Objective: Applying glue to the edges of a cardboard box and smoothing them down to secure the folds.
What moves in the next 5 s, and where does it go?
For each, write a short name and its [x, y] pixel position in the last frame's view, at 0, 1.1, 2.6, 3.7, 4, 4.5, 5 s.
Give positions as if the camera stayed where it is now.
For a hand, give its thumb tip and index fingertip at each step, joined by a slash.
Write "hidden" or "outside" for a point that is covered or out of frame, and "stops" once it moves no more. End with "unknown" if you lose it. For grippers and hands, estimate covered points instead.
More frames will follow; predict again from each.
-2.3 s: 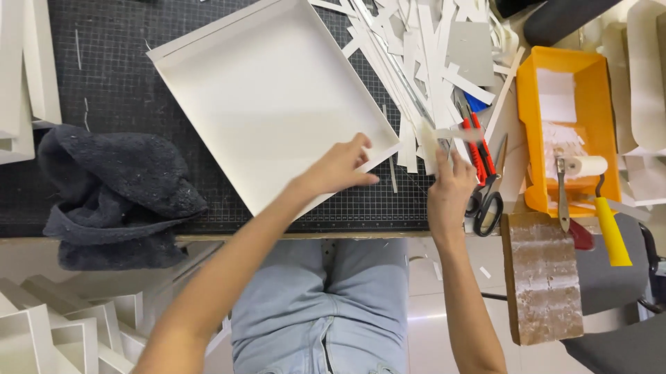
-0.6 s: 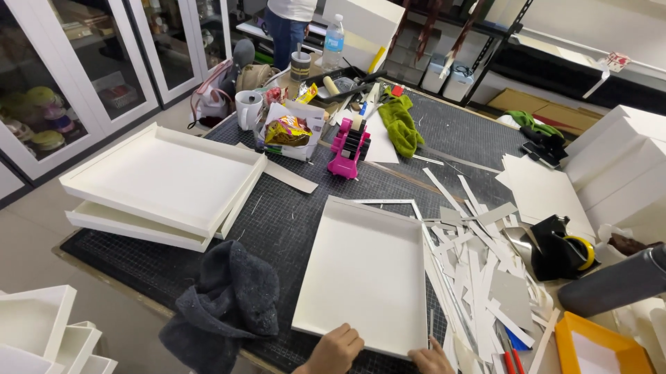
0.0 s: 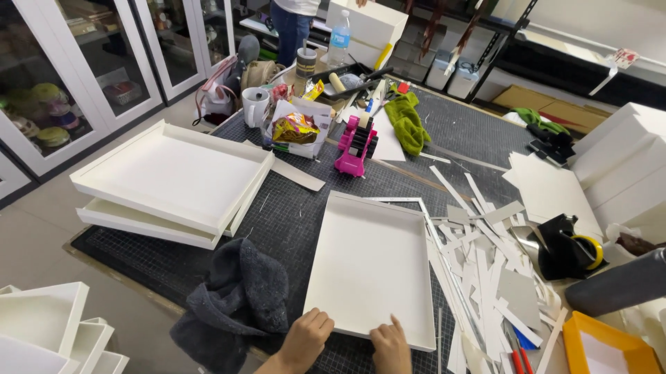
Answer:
white cardboard box tray: [371, 270] [372, 285] [371, 280] [371, 289] [370, 286] [369, 255] [439, 289]
cream bone folder: hidden [474, 365] [447, 316] outside outside outside outside
left hand: [315, 328]/[324, 336] outside [316, 318]/[318, 276] [333, 304]/[315, 273] [321, 319]/[316, 274] [321, 253]/[302, 233] [348, 324]/[340, 290]
right hand: [386, 339]/[371, 340] outside [457, 355]/[455, 323] outside outside outside [422, 343]/[420, 331]

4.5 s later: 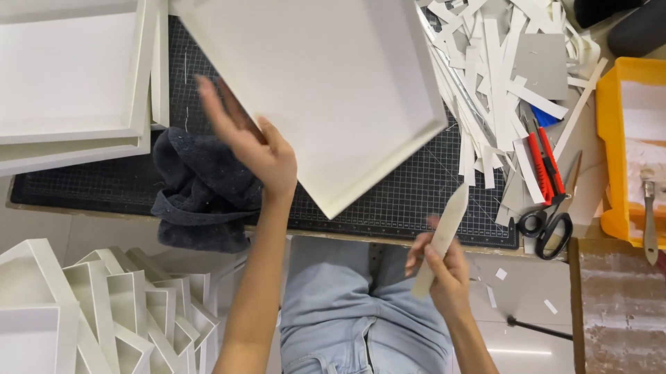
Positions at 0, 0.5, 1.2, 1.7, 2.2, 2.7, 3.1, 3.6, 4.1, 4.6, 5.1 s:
white cardboard box tray: [317, 88] [430, 98] [434, 100] [442, 118] [430, 116] [420, 114] [420, 120] [418, 124] [404, 136] [389, 137] [361, 139]
cream bone folder: [441, 239] [457, 190] [433, 215] [477, 180] [474, 176] [477, 170] [466, 189] [449, 202] [404, 237] [414, 225] [386, 232]
left hand: [253, 112]/[203, 94] [327, 180]/[303, 147] [325, 156]/[307, 122] [306, 157]/[292, 135] [300, 158]/[287, 139] [297, 171]/[287, 155] [296, 183]/[288, 171] [275, 205]/[269, 195] [276, 209]/[273, 201] [288, 205]/[289, 196] [292, 199]/[297, 192]
right hand: [429, 249]/[430, 218] [425, 162]/[422, 150] [397, 188]/[393, 190] [454, 132]/[451, 127] [445, 135]/[444, 129] [457, 141]/[452, 135] [439, 158]/[431, 154] [421, 174]/[418, 173] [367, 223]/[357, 210] [381, 208]/[371, 197] [361, 224]/[350, 210]

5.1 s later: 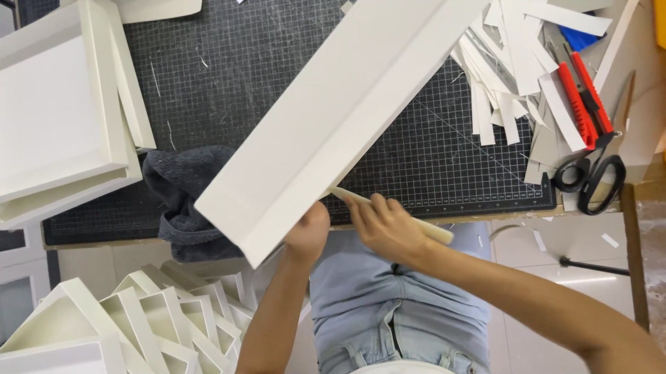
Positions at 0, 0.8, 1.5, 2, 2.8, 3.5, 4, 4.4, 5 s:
white cardboard box tray: [349, 119] [341, 99] [342, 95] [355, 70] [362, 139] [353, 134] [359, 104] [353, 115] [348, 115]
cream bone folder: [395, 215] [382, 214] [461, 100] [421, 172] [527, 175] stops
wooden-handled glue brush: outside outside outside outside outside outside [632, 166] [425, 257] [502, 208]
left hand: [288, 200]/[290, 193] [285, 163]/[229, 156] [289, 164]/[227, 150] [288, 162]/[235, 143] [447, 109]/[463, 121] [390, 223]/[448, 188] [447, 186]/[473, 169] [368, 231]/[347, 202] [365, 233]/[347, 201]
right hand: [364, 214]/[350, 201] [362, 216]/[348, 201] [444, 89]/[444, 81] [395, 155]/[389, 143] outside outside [565, 144]/[571, 153] [387, 238]/[386, 238] [454, 187]/[454, 196]

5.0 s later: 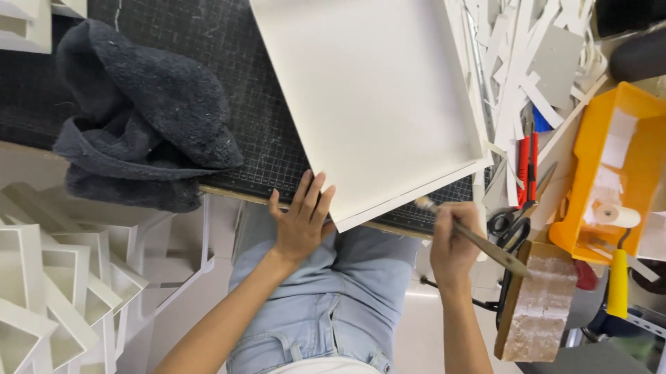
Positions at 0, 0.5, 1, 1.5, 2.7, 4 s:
white cardboard box tray: [373, 99] [372, 104] [377, 107] [375, 106] [355, 79] [359, 79]
wooden-handled glue brush: [473, 238] [446, 231] [393, 279] [386, 267] [533, 203] [513, 199]
left hand: [341, 224]/[335, 186] [342, 224]/[335, 186] [341, 225]/[337, 186] [341, 225]/[336, 186] [314, 212]/[305, 182] [323, 215]/[305, 184]
right hand: [443, 208]/[438, 215] [421, 206]/[414, 215] [361, 247]/[357, 254] [361, 243]/[359, 251] [503, 176]/[496, 181] [488, 174]/[481, 173]

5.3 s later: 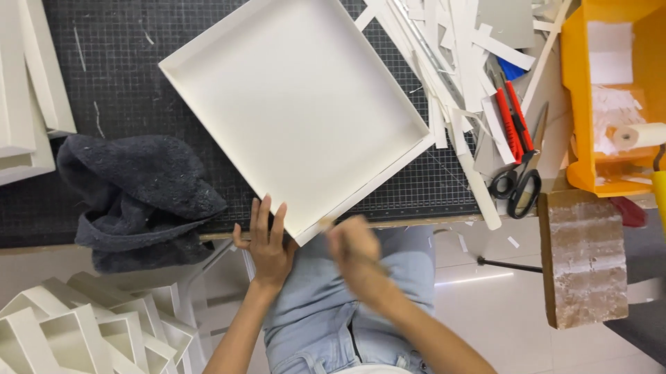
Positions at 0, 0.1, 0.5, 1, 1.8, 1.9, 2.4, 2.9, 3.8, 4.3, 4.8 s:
white cardboard box tray: [297, 109] [298, 110] [316, 98] [321, 99] [316, 102] [314, 105] [308, 104] [297, 97] [293, 111] [295, 107] [298, 100]
cream bone folder: [476, 185] [476, 185] [476, 185] [457, 172] [335, 204] [385, 158] [461, 144] stops
wooden-handled glue brush: [356, 250] [350, 255] [602, 164] [614, 169] stops
left hand: [301, 229]/[286, 206] [300, 227]/[286, 207] [354, 229]/[327, 178] [377, 187]/[377, 142] [344, 99]/[377, 135] [354, 108]/[372, 138] [393, 180]/[393, 144] [378, 179]/[385, 170] [329, 194]/[330, 199] [273, 211]/[289, 214] [261, 210]/[271, 223]
right hand: [334, 227]/[334, 242] [320, 250]/[325, 257] [632, 158]/[625, 130] [456, 194]/[467, 175] [357, 231]/[345, 207] [402, 191]/[395, 168] [432, 171]/[420, 158] [397, 172]/[392, 166] [367, 180]/[364, 182] [330, 190]/[329, 194] [280, 200]/[281, 209]

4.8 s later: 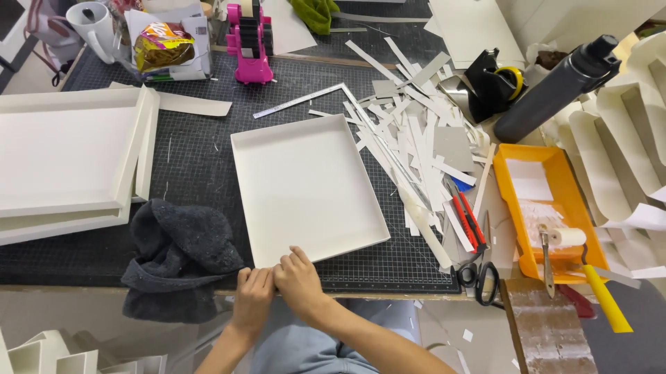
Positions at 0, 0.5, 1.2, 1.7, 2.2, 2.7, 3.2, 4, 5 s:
white cardboard box tray: [308, 192] [306, 193] [322, 189] [325, 190] [321, 192] [323, 196] [324, 195] [323, 195] [297, 168]
cream bone folder: [430, 235] [430, 235] [379, 221] [315, 261] [362, 219] [421, 199] [432, 228] [413, 244] [439, 252]
dark grey towel: [180, 258] [180, 258] [180, 258] [180, 258] [180, 258] [180, 258] [180, 258] [186, 265] [201, 252]
left hand: [267, 273]/[273, 285] [266, 277]/[263, 281] [293, 223]/[278, 200] [280, 235]/[261, 202] [278, 237]/[263, 204] [335, 285]/[333, 256] [327, 301]/[325, 256] [195, 270]/[200, 245] [254, 209]/[210, 198]
right hand: [283, 268]/[283, 276] [339, 248]/[335, 242] [382, 246]/[383, 227] [318, 292]/[324, 266] [379, 246]/[369, 223] [426, 221]/[424, 204] [439, 227]/[431, 218] [416, 237]/[421, 223] [444, 245]/[431, 231]

